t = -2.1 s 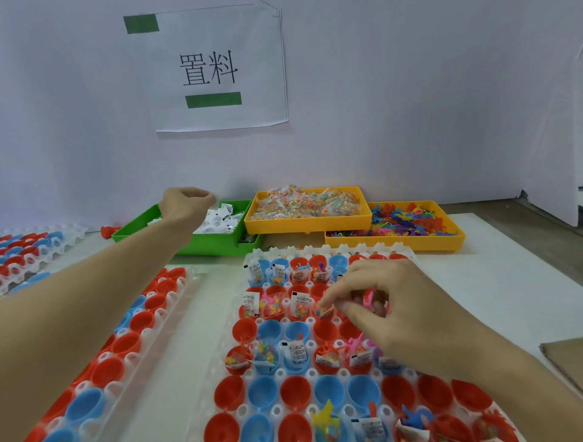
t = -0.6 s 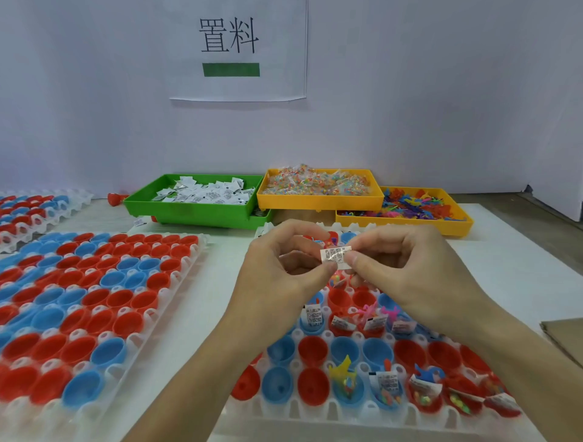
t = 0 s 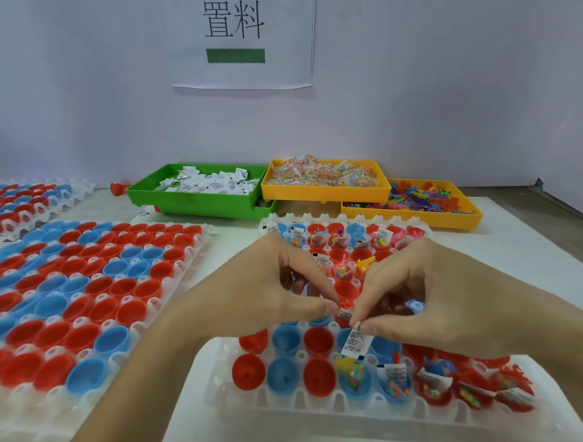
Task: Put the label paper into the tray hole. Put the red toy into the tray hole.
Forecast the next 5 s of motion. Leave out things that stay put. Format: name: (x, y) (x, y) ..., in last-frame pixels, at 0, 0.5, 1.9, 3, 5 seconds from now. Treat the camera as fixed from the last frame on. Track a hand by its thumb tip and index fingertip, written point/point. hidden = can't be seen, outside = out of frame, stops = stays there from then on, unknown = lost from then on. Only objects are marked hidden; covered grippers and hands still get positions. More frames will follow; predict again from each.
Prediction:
white printed label paper: (356, 343) (354, 361) (352, 367) stops
left hand: (336, 309)/(341, 306) (336, 294)/(344, 293) (235, 212)/(242, 213) (247, 217)/(256, 219) unknown
right hand: (354, 325)/(346, 326) (349, 350)/(341, 351) (465, 195)/(449, 189) (418, 187)/(417, 184) unknown

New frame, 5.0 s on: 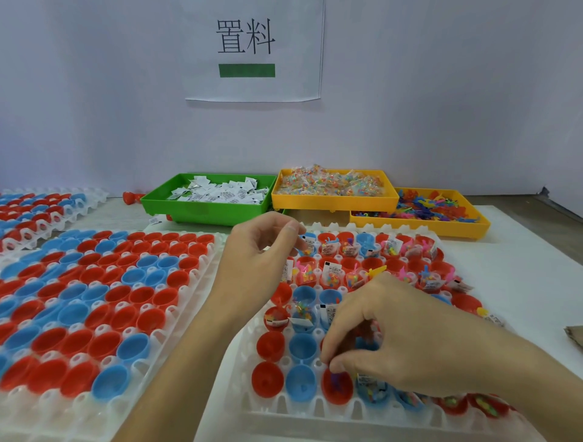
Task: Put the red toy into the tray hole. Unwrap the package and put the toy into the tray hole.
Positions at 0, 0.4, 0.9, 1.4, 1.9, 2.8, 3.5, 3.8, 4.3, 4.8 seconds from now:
clear packet of colorful beads: hidden hidden hidden hidden (345, 169) (339, 249) (339, 260) (337, 265) (337, 272) (337, 362)

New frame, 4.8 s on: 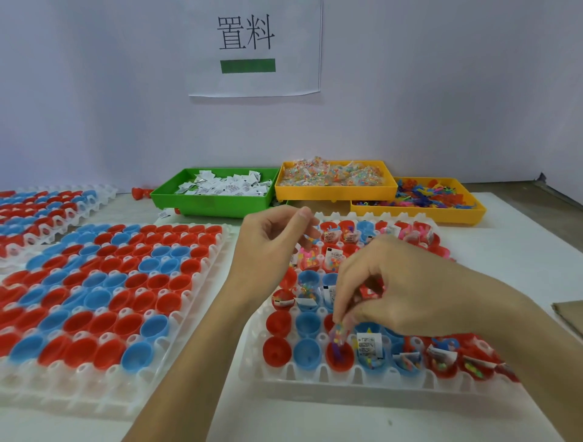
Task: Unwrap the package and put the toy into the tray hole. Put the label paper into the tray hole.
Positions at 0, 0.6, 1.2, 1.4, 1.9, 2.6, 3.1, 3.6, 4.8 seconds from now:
clear packet of colorful beads: (339, 334) (338, 351) stops
left hand: (304, 209)/(319, 223) (299, 213)/(318, 225) (292, 214)/(309, 224) (271, 204)/(280, 206) (252, 187)/(247, 182) (253, 169)/(241, 179) (243, 172)/(243, 178) (247, 166)/(246, 165) (243, 165)/(245, 165)
right hand: (337, 315)/(329, 323) (332, 334)/(322, 338) (340, 317)/(330, 320) (342, 290)/(334, 293) (371, 223)/(360, 223) (373, 220)/(362, 221) (371, 221)/(360, 222) stops

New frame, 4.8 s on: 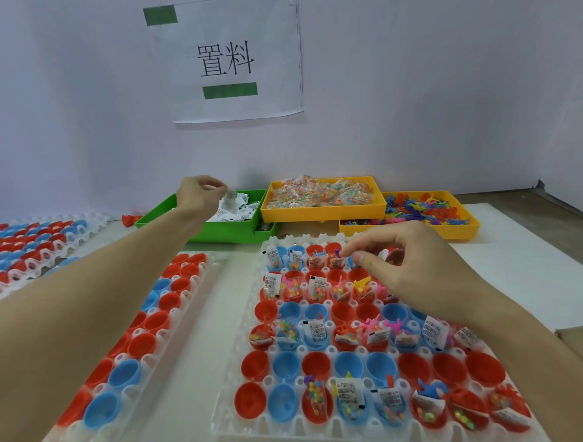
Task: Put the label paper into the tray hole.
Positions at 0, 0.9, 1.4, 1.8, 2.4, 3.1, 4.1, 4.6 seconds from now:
white printed label paper: (228, 196) (312, 223) (335, 265) (323, 246) (327, 264) (309, 370) (314, 401) (310, 404)
left hand: (227, 190)/(229, 189) (308, 217)/(305, 219) (337, 267)/(335, 263) (305, 255)/(312, 252) (319, 261)/(323, 261) (267, 237)/(274, 234) (268, 242)/(276, 234) (269, 241)/(277, 235)
right hand: (350, 252)/(336, 255) (355, 239)/(340, 241) (340, 249)/(334, 251) (338, 235)/(323, 238) (327, 260)/(321, 237) (297, 354)/(290, 353) (297, 391)/(280, 389) (294, 408)/(282, 402)

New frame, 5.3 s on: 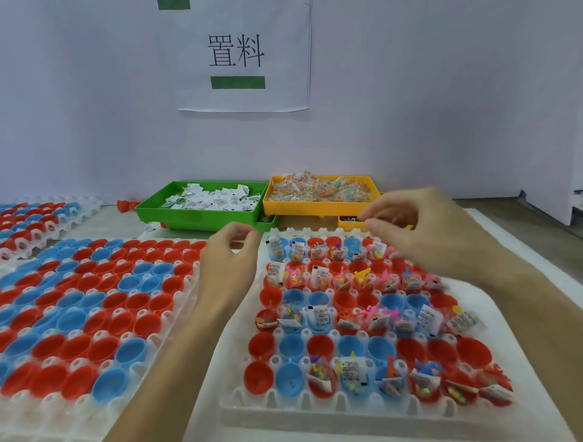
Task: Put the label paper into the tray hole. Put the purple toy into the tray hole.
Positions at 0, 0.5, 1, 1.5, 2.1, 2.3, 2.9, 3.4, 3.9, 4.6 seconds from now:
spiky purple plastic toy: hidden hidden hidden (420, 195) (344, 242) (333, 250) (312, 293) (290, 368) (292, 373) (292, 373)
left hand: (254, 228)/(263, 230) (252, 237)/(260, 247) (254, 240)/(262, 245) (258, 238)/(263, 243) (337, 253)/(334, 238) (331, 261)/(330, 253) (284, 230)/(294, 228) (277, 230)/(291, 228) (276, 229)/(291, 228) (244, 242)/(256, 238)
right hand: (360, 219)/(354, 221) (434, 221)/(442, 221) (426, 225)/(427, 221) (420, 195)/(421, 192) (349, 240)/(345, 233) (336, 250)/(333, 241) (303, 279)/(301, 281) (275, 348)/(273, 358) (273, 349)/(277, 359) (333, 182)/(330, 182)

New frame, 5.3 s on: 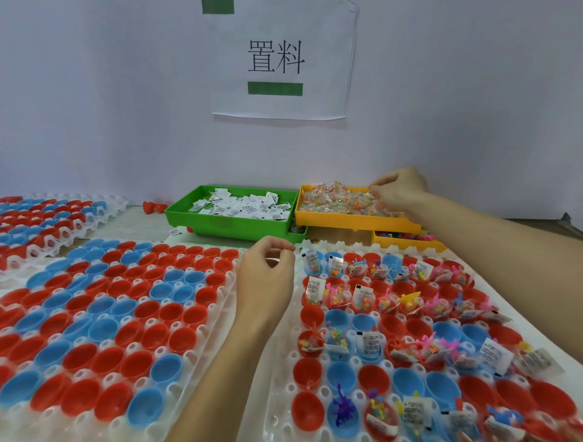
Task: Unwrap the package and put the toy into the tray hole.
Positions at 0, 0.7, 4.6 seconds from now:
clear packet of colorful beads: (376, 199) (386, 270) (337, 419)
left hand: (284, 251)/(297, 248) (384, 269)/(382, 256) (266, 217)/(255, 209)
right hand: (373, 188)/(371, 187) (390, 256)/(377, 255) (335, 351)/(313, 345)

